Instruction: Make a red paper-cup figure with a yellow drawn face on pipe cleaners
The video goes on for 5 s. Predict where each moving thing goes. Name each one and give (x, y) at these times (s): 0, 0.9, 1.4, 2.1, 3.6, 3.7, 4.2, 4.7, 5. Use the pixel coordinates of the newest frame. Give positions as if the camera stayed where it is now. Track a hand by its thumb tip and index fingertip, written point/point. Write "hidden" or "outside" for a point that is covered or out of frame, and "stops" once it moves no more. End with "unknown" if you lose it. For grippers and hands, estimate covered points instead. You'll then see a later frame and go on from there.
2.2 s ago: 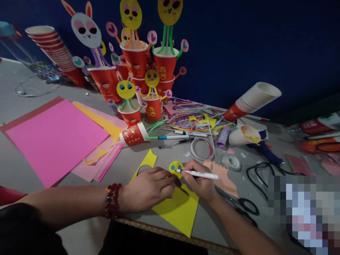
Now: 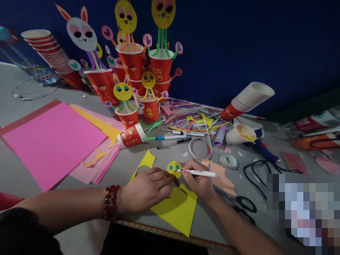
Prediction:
white marker with purple tip: (199, 173) (203, 175) (202, 175) (202, 175) (203, 175) (203, 174) (214, 192) (203, 174) (202, 174)
right hand: (184, 168)/(187, 175) (187, 170)/(190, 178) (187, 170)/(188, 177) (187, 169)/(189, 177) (186, 169)/(189, 177) (186, 169)/(188, 176) (191, 183)/(196, 188) (188, 170)/(191, 176) (187, 170)/(189, 176)

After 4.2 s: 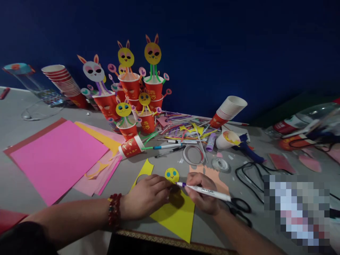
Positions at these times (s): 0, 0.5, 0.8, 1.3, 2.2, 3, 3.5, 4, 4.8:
white marker with purple tip: (206, 191) (197, 177) (196, 178) (195, 177) (200, 176) (189, 179) stops
right hand: (186, 185)/(191, 190) (184, 174)/(187, 180) (182, 175)/(185, 180) (182, 175)/(185, 181) (186, 172)/(189, 179) (177, 175)/(181, 181) stops

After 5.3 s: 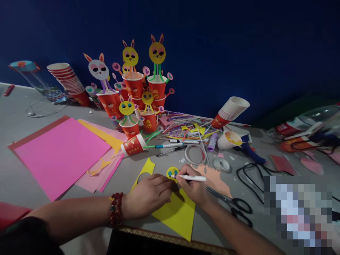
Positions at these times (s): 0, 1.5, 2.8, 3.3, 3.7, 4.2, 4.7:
white marker with purple tip: (191, 178) (218, 228) hidden outside outside (179, 150) (177, 151)
left hand: (171, 197)/(170, 195) (182, 217)/(180, 210) unknown
right hand: (178, 174)/(181, 179) (198, 222)/(198, 225) unknown

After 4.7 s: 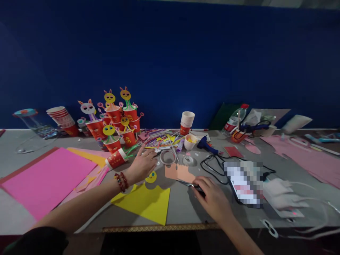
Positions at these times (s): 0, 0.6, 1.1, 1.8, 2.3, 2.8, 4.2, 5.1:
black-handled scissors: (193, 186) (190, 184) (199, 173) (204, 178) stops
yellow paper sheet with cut-outs: (143, 200) (145, 199) (129, 194) (119, 191) stops
peach paper scrap: (179, 173) (179, 173) (179, 173) (181, 188) (182, 189) (177, 195) (176, 191) (173, 191)
left hand: (156, 163)/(156, 163) (137, 204)/(147, 195) (124, 200)/(128, 199) (175, 228)/(182, 195) (176, 206)/(179, 187) (172, 195)/(177, 181) (166, 199)/(167, 200) (165, 214)/(168, 201)
right hand: (194, 186)/(192, 187) (194, 185)/(191, 185) (203, 175)/(201, 176) (193, 209)/(188, 198) (191, 214)/(186, 202) (180, 213)/(178, 199) (185, 201)/(179, 192) (184, 199)/(175, 190)

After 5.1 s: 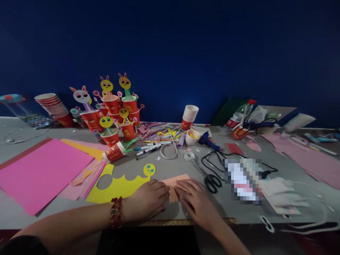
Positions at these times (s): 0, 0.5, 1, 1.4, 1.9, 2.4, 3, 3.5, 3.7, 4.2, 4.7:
left hand: (166, 209)/(169, 197) (165, 216)/(172, 200) (164, 224)/(172, 201) (167, 223)/(173, 200) (168, 222)/(172, 200) (168, 222)/(173, 199) (168, 222)/(173, 198) (166, 205)/(166, 203) (156, 172)/(159, 170) (145, 151)/(148, 151) (152, 143)/(154, 143)
right hand: (185, 195)/(176, 186) (185, 202)/(179, 188) (190, 184)/(183, 176) (181, 164)/(176, 160) (193, 136)/(192, 135) (194, 136)/(192, 136) (181, 160)/(177, 155) (179, 168)/(175, 166) (183, 165)/(180, 167) (186, 164)/(183, 168) (185, 164)/(183, 168)

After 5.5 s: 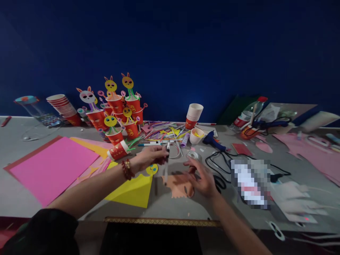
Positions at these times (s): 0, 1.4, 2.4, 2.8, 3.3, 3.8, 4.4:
peach paper scrap: (178, 186) (178, 186) (179, 192) (176, 187) (174, 183) (172, 183) (170, 184)
clear pen with black grip: (167, 161) (266, 217) (203, 210) (201, 209) (196, 201) (205, 200) (212, 194)
black pen cap: (168, 146) (147, 197) (169, 200) (169, 199) (162, 202) (158, 215) (152, 209)
left hand: (170, 153)/(165, 158) (146, 197)/(144, 205) (170, 200)/(171, 189) (172, 201)/(175, 186) (164, 202)/(167, 194) (161, 215)/(169, 199) (151, 201)/(155, 202)
right hand: (186, 172)/(186, 158) (245, 198)/(235, 195) (193, 198)/(184, 192) (193, 197)/(184, 191) (190, 193)/(180, 184) (195, 193)/(186, 182) (198, 186)/(198, 190)

